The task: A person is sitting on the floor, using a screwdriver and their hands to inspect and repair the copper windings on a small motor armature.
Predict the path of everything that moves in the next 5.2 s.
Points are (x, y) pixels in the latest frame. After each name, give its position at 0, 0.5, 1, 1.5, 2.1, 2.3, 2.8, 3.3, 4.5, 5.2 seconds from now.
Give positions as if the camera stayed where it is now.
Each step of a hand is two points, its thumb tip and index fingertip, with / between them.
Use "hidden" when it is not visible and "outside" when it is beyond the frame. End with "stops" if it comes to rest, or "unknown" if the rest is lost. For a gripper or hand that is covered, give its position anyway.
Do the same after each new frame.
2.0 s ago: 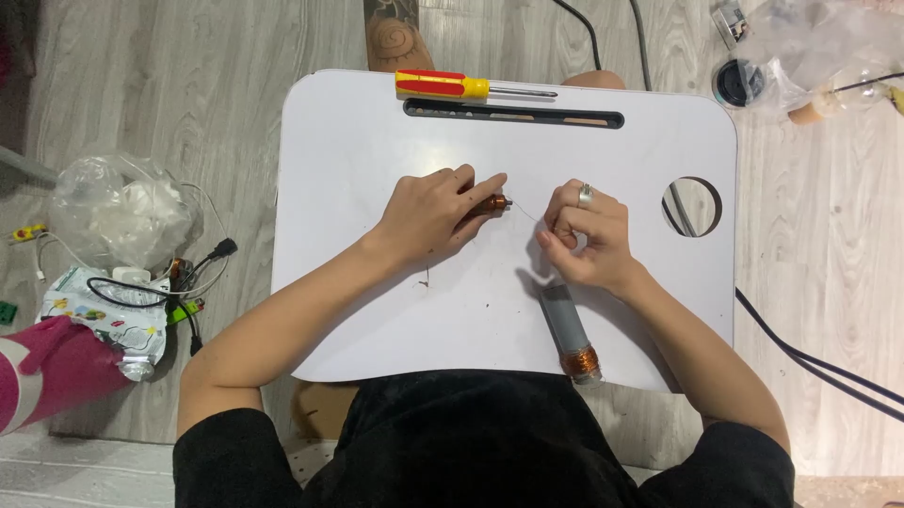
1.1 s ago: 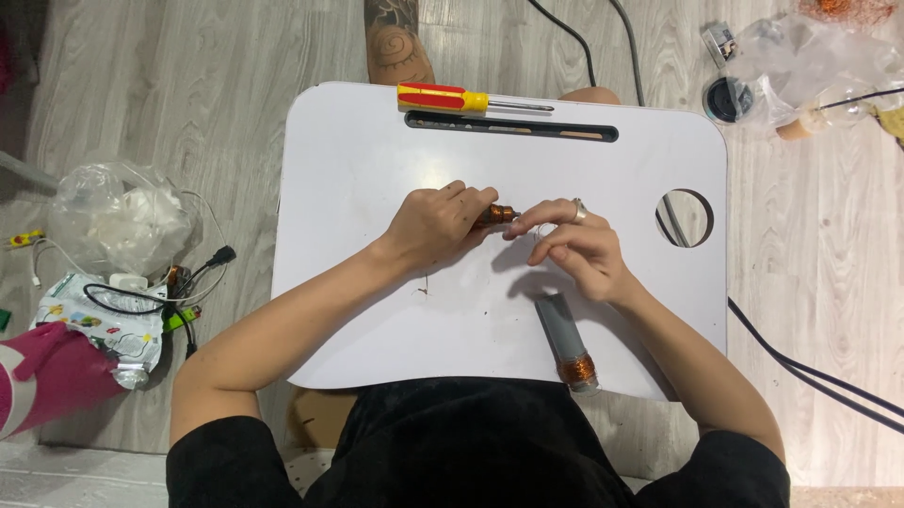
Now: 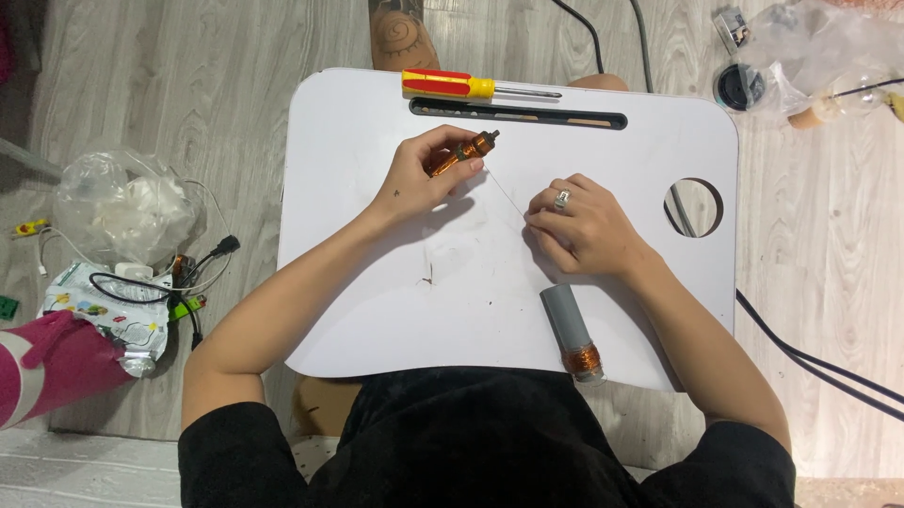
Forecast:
small copper-wound motor armature: (462, 152) (465, 155) (492, 197) (511, 249) (492, 200) (497, 203) (500, 240) (490, 180) (486, 195) (488, 187)
gray tube wrapped with copper wire: (572, 333) (572, 333) (572, 333) (572, 333) (572, 333) (572, 333) (572, 333) (569, 333) (616, 103) (620, 109)
left hand: (482, 162)/(483, 140) (487, 163)/(487, 143) (509, 211)/(504, 183) (523, 261)/(520, 220) (506, 221)/(501, 189) (505, 223)/(505, 194) (511, 260)/(515, 223) (504, 193)/(507, 166) (503, 205)/(507, 177) (499, 194)/(508, 171)
right hand: (529, 222)/(530, 228) (550, 193)/(529, 165) (516, 212)/(518, 209) (520, 209)/(527, 213) (521, 217)/(515, 220) (518, 216)/(514, 224) (511, 213)/(524, 216) (540, 332)/(560, 286) (579, 147)/(582, 97) (506, 213)/(521, 199)

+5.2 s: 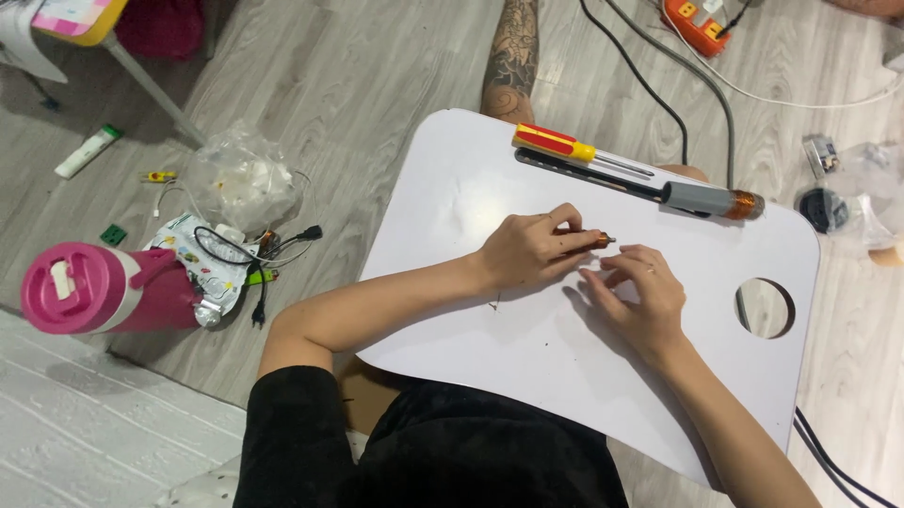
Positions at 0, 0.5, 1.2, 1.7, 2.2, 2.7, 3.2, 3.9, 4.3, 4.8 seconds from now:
small copper-wound motor armature: (578, 243) (577, 244) (586, 301) (581, 251) (588, 256) (574, 278) (573, 273) (576, 241) (579, 284) (581, 253)
left hand: (588, 251)/(600, 233) (588, 254)/(596, 231) (583, 324)/(611, 258) (587, 270)/(593, 247) (587, 274)/(599, 250) (575, 299)/(593, 263) (559, 280)/(581, 257) (587, 253)/(579, 230) (575, 281)/(586, 274) (577, 253)/(584, 245)
right hand: (587, 270)/(605, 260) (600, 268)/(603, 252) (616, 281)/(615, 266) (606, 277)/(598, 270) (609, 288)/(604, 276) (581, 283)/(582, 276) (604, 247)/(604, 257) (592, 265)/(588, 264) (594, 267)/(597, 264) (599, 263)/(600, 264)

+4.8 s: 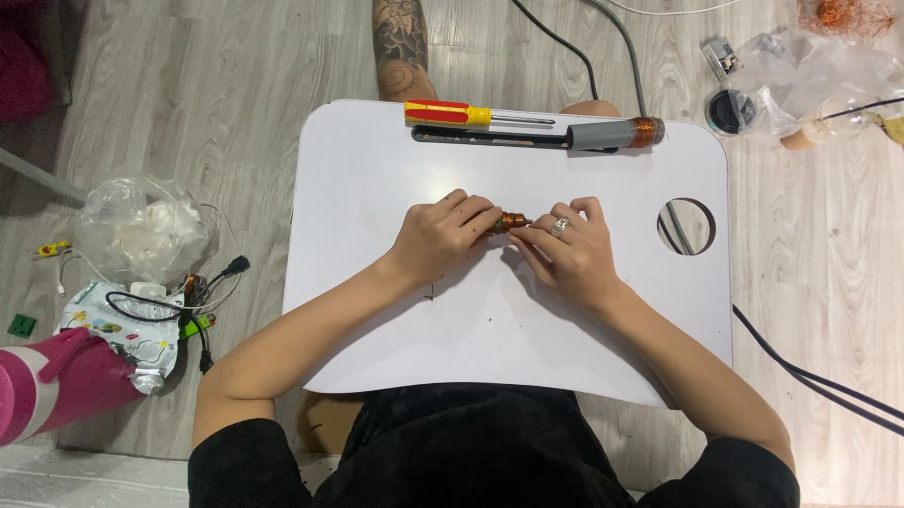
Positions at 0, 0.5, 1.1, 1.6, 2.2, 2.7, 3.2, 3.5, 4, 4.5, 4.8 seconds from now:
small copper-wound motor armature: (497, 223) (505, 220) (520, 262) (504, 221) (505, 237) (509, 251) (507, 246) (501, 242) (497, 241) stops
left hand: (494, 224)/(497, 214) (500, 227)/(508, 203) (511, 256)/(523, 249) (495, 225)/(510, 206) (505, 246)/(517, 221) (502, 252)/(511, 242) (503, 250)/(509, 235) (503, 255)/(507, 228) (503, 251)/(506, 227) stops
right hand: (514, 230)/(516, 231) (512, 243)/(507, 239) (545, 206)/(542, 210) (529, 231)/(521, 238) (526, 233)/(521, 236) (523, 224)/(525, 231) (525, 231)/(527, 229) (522, 233)/(525, 230) (518, 236)/(517, 232) (513, 233)/(516, 231) (511, 238)/(514, 234)

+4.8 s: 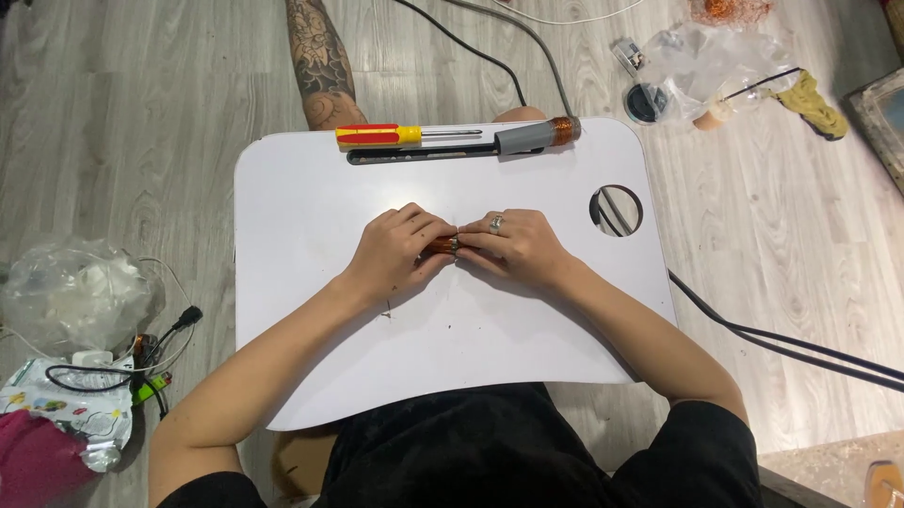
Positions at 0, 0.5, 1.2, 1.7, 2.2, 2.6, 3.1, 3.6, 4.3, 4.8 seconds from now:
small copper-wound motor armature: (444, 244) (442, 246) (451, 252) (435, 238) (410, 209) (412, 211) (426, 223) (431, 226) (443, 234) (443, 239)
left hand: (454, 254)/(453, 233) (451, 256)/(450, 233) (450, 262)/(452, 241) (450, 244)/(437, 228) (423, 213)/(409, 197) (427, 215)/(414, 198) (441, 226)/(428, 211) (445, 232)/(435, 215) (446, 244)/(441, 226) (449, 249)/(446, 229)
right hand: (456, 245)/(459, 241) (454, 251)/(459, 244) (458, 234)/(453, 229) (483, 204)/(482, 208) (468, 256)/(467, 258) (462, 273)/(466, 274) (520, 210)/(508, 205) (469, 236)/(481, 178) (463, 239)/(460, 215) (459, 248)/(454, 239)

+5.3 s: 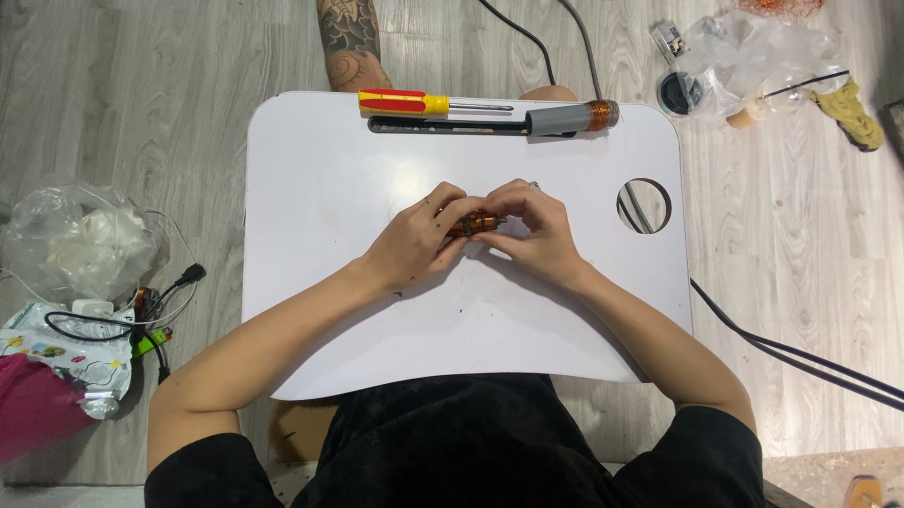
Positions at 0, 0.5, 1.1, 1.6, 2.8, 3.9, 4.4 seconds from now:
small copper-wound motor armature: (470, 224) (455, 207) (451, 206) (443, 207) (458, 243) (456, 232) (468, 251)
left hand: (471, 233)/(482, 204) (467, 215)/(467, 192) (463, 213)/(467, 180) (462, 220)/(465, 187) (474, 255)/(478, 218) (477, 244)/(473, 219) (480, 266)/(473, 216)
right hand: (474, 235)/(485, 208) (484, 222)/(487, 212) (483, 231)/(471, 230) (486, 228)/(466, 230) (484, 228)/(481, 226) (475, 230)/(462, 228) (491, 217)/(484, 221)

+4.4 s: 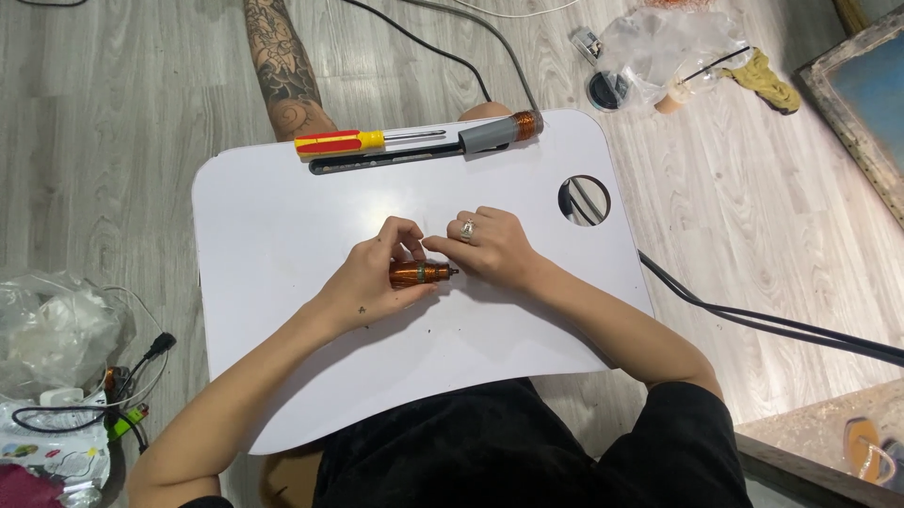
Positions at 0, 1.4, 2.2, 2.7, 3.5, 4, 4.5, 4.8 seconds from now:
small copper-wound motor armature: (420, 272) (394, 240) (412, 266) (413, 272) (409, 256) (395, 245) (395, 238) (394, 237)
left hand: (434, 285)/(418, 237) (407, 249)/(404, 225) (426, 277)/(425, 254) (425, 287)/(412, 240) (413, 261)/(411, 246) (409, 252)/(403, 234) (413, 248)/(403, 227) (411, 246)/(401, 223)
right hand: (434, 236)/(430, 241) (434, 252)/(414, 253) (432, 253)/(419, 249) (433, 250)/(428, 252) (425, 250)/(419, 253) (421, 250)/(416, 253) (427, 245)/(420, 247) (430, 244)/(418, 247)

